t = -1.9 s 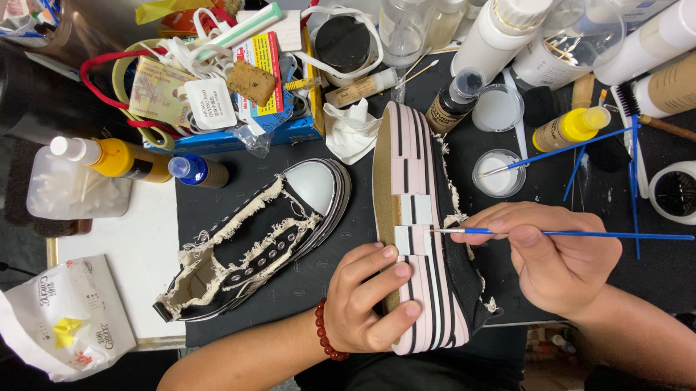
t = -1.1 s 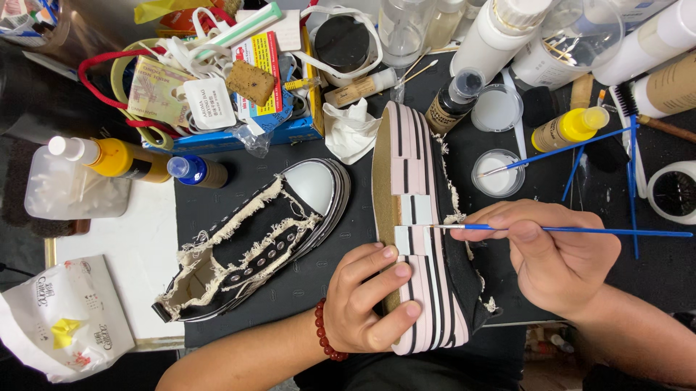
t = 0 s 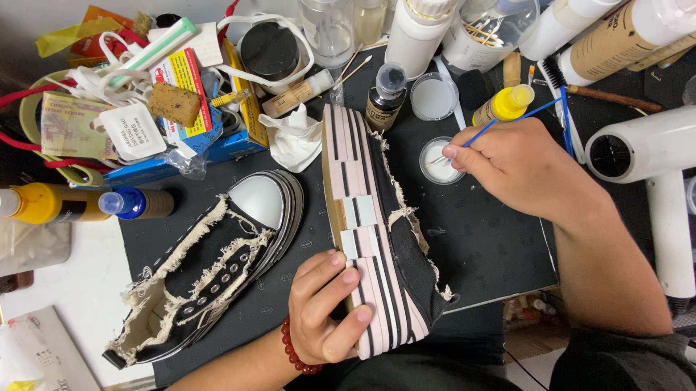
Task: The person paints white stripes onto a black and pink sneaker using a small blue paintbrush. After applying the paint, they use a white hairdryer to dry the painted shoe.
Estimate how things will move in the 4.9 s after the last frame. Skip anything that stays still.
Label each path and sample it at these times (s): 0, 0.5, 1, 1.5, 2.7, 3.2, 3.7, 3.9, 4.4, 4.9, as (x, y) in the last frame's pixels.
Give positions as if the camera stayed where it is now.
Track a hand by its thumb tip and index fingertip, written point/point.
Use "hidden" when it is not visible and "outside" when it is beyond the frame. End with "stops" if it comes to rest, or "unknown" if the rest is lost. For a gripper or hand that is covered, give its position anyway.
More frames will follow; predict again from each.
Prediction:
small blue paintbrush: (484, 130) (511, 166) (488, 200) (478, 205) (475, 206) (476, 206) (476, 205) (476, 205) (479, 213) (478, 213)
left hand: (389, 314)/(365, 306) (380, 297)/(368, 303) (380, 299)/(369, 308) (381, 302)/(372, 311) stops
right hand: (453, 153)/(452, 153) (504, 167)/(476, 181) (464, 201)/(441, 206) (463, 200)/(439, 204) (468, 201)/(448, 201) (469, 200)/(451, 202) (465, 197)/(450, 202) (465, 197)/(449, 202) (471, 202)/(454, 204) (469, 207)/(455, 203)

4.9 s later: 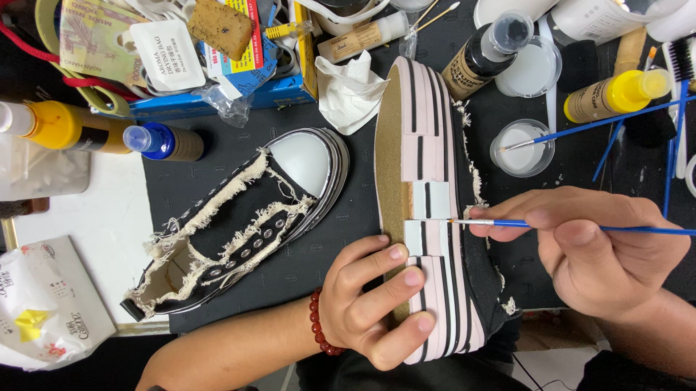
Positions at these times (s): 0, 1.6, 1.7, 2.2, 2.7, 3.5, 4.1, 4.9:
small blue paintbrush: (579, 227) (576, 233) (576, 233) (576, 232) (574, 231) (574, 228) (582, 224) (632, 188)
left hand: (425, 304)/(427, 317) (423, 305)/(428, 317) (423, 304)/(428, 318) (423, 306)/(428, 319) (424, 307)/(427, 320) (423, 308)/(428, 316) (421, 303)/(426, 315) (425, 303)/(414, 299)
right hand: (571, 219)/(546, 209) (572, 229)/(537, 213) (577, 226)/(541, 210) (576, 222)/(535, 213) (577, 224)/(538, 212) (568, 214)/(545, 204) (562, 212)/(534, 206) (682, 186)/(610, 184)

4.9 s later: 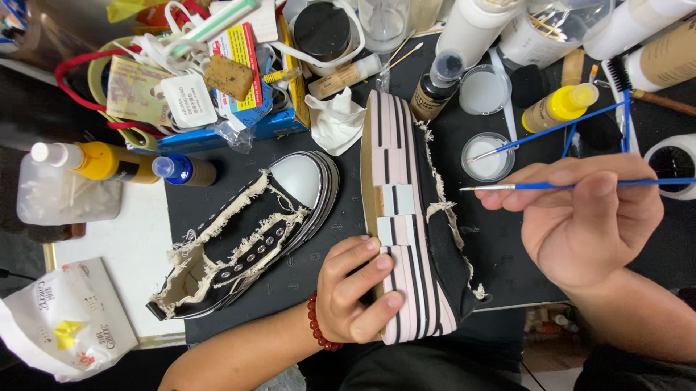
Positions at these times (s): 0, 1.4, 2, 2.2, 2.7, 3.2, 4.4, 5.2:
black sneaker with pink striped sole: (409, 219) (397, 220) (399, 220) (399, 220) (400, 219) (401, 218) (398, 218) (392, 206)
small blue paintbrush: (576, 185) (552, 239) (561, 238) (558, 232) (558, 221) (552, 195) (577, 238) (577, 238)
white hairdryer with gold rim: (674, 165) (674, 165) (674, 165) (674, 165) (674, 165) (674, 165) (671, 202) (535, 159)
left hand: (413, 302)/(398, 294) (408, 282)/(361, 275) (410, 283)/(365, 281) (411, 283)/(366, 281) (411, 286)/(366, 283) (410, 285)/(370, 282) (399, 294)/(372, 288) (400, 272)/(365, 267)
right hand: (612, 179)/(561, 183) (535, 216)/(504, 190) (534, 212)/(513, 190) (536, 211)/(510, 190) (542, 205)/(518, 189) (549, 195)/(518, 169) (646, 281)/outside (569, 243)/(641, 208)

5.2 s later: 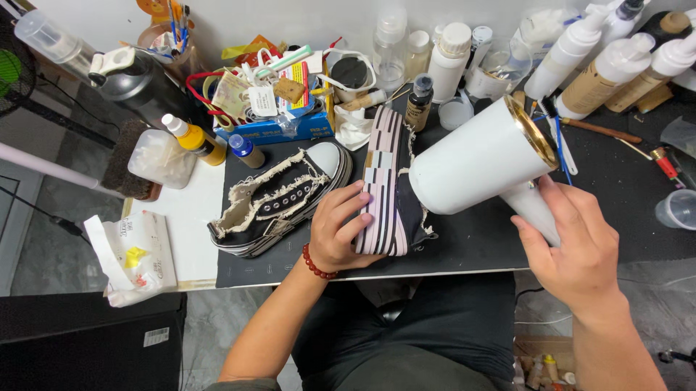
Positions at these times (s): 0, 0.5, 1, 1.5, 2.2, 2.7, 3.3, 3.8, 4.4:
black sneaker with pink striped sole: (389, 182) (385, 180) (383, 180) (380, 178) (376, 182) (375, 179) stops
white hairdryer with gold rim: (489, 161) (477, 152) (469, 151) (473, 152) (446, 123) (460, 119) (461, 120) (450, 135) (447, 144)
left hand: (394, 244)/(368, 216) (391, 243)/(364, 211) (391, 243)/(362, 208) (390, 240)/(359, 203) (385, 235)/(351, 199) stops
right hand: (515, 214)/(546, 175) (508, 208)/(535, 173) (507, 203)/(535, 169) (509, 205)/(534, 176) (490, 165)/(507, 123) (489, 160)/(508, 123) (488, 161)/(511, 129) (481, 167)/(497, 134) (477, 168)/(501, 142)

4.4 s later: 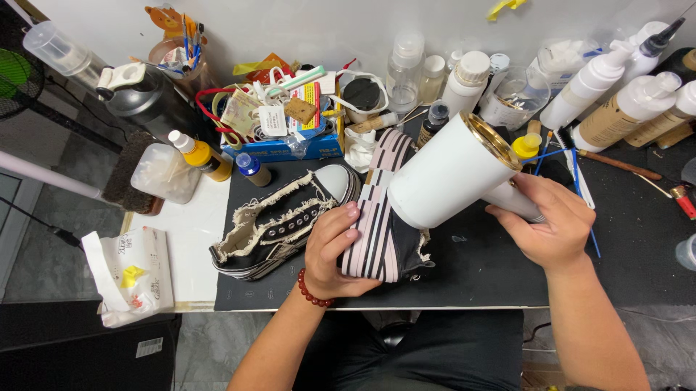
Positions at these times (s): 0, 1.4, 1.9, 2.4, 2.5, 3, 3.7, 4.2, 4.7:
black sneaker with pink striped sole: (381, 209) (383, 207) (385, 207) (379, 206) (380, 207) (380, 206) (387, 179) (376, 188) (378, 200)
white hairdryer with gold rim: (459, 174) (474, 158) (486, 153) (473, 177) (473, 181) (475, 171) (478, 82) (495, 106) (491, 145)
left hand: (390, 271)/(355, 231) (385, 274)/(348, 223) (387, 271)/(350, 227) (385, 270)/(349, 228) (386, 270)/(350, 227) (385, 270)/(350, 225) (391, 214)/(363, 144) (379, 241)/(345, 167) (379, 251)/(352, 184)
right hand: (489, 200)/(516, 175) (499, 194)/(531, 173) (503, 191)/(532, 172) (493, 200)/(522, 182) (496, 199)/(523, 183) (502, 201)/(528, 181) (521, 135)/(552, 97) (509, 151)/(541, 127) (520, 157)/(541, 129)

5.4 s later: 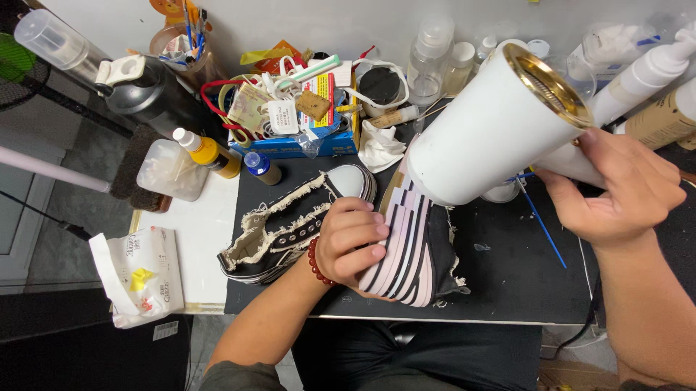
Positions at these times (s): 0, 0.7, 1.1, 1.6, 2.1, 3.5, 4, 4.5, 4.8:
black sneaker with pink striped sole: (411, 230) (414, 252) (397, 246) (396, 204) (389, 245) (411, 219) stops
white hairdryer with gold rim: (500, 128) (480, 154) (494, 175) (453, 225) (440, 207) (471, 263) (506, 273) (477, 346) (500, 285)
left hand: (400, 291)/(377, 248) (389, 306)/(383, 291) (404, 313)/(367, 298) (393, 297)/(363, 287) (375, 319)/(339, 275) (376, 176)/(406, 150) (391, 177)/(411, 151) (391, 189)/(416, 154) (386, 189)/(416, 154)
right hand: (538, 157)/(579, 136) (530, 168)/(558, 140) (513, 200)/(527, 168) (511, 212)/(519, 196) (511, 193)/(516, 180) (538, 281)/(529, 246) (545, 289)/(562, 278) (523, 322)/(549, 313) (541, 292)/(558, 285)

